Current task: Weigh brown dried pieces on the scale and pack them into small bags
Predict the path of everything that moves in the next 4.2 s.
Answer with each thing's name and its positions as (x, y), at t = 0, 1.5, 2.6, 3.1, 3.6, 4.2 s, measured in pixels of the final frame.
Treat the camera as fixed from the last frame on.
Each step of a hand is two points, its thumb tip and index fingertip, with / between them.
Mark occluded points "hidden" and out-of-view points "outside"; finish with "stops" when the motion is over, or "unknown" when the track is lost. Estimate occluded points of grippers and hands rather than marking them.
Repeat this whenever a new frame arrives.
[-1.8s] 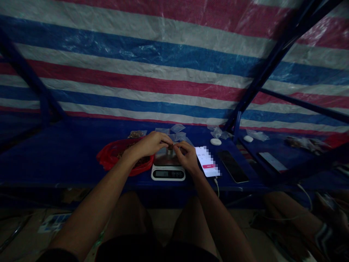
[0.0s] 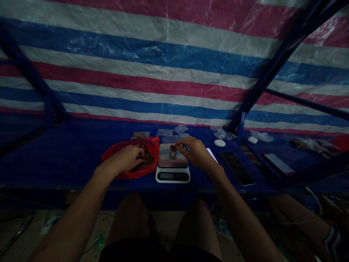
small clear cup: (173, 153) (173, 153) (171, 146) (163, 135) (171, 149) (169, 154)
small clear zip bag: (165, 132) (168, 129) (163, 147) (155, 142) (154, 142) (155, 137)
portion of brown dried pieces: (173, 148) (174, 147) (167, 146) (154, 143) (151, 144) (147, 139)
left hand: (141, 160)/(143, 159) (173, 132)/(173, 128) (168, 154)/(169, 145) (164, 148)/(161, 130) (162, 145)/(156, 130) (156, 141)/(153, 128)
right hand: (177, 147)/(174, 149) (185, 147)/(182, 144) (171, 151)/(167, 146) (160, 141)/(155, 137) (173, 152)/(169, 144) (160, 135)/(161, 136)

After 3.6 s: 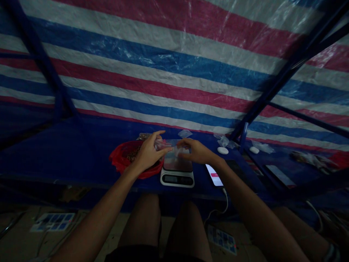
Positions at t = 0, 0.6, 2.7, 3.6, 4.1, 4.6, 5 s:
small clear zip bag: (162, 144) (163, 139) (169, 141) stops
portion of brown dried pieces: (159, 146) (156, 141) (169, 142) (170, 140) stops
pinch of brown dried pieces: hidden hidden hidden (141, 159) (164, 147) (177, 151) (178, 150)
right hand: (180, 155)/(176, 146) (170, 137)/(170, 138) (174, 148)/(168, 150) (179, 153)/(176, 154) (187, 130)/(185, 135) (193, 129)/(187, 135) (191, 130)/(187, 136)

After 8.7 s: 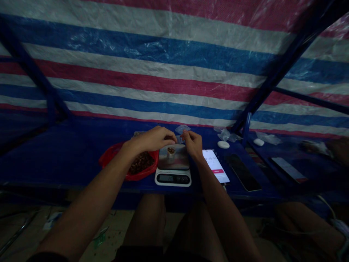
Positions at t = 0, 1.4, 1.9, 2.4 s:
left hand: (173, 143)/(177, 145) (161, 147)/(165, 147) (173, 150)/(178, 150) (170, 147)/(178, 150)

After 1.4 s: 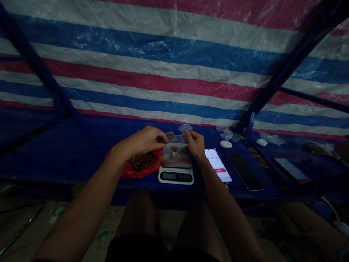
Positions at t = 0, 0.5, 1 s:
left hand: (165, 145)/(168, 146) (176, 148)/(181, 149) (173, 146)/(181, 149)

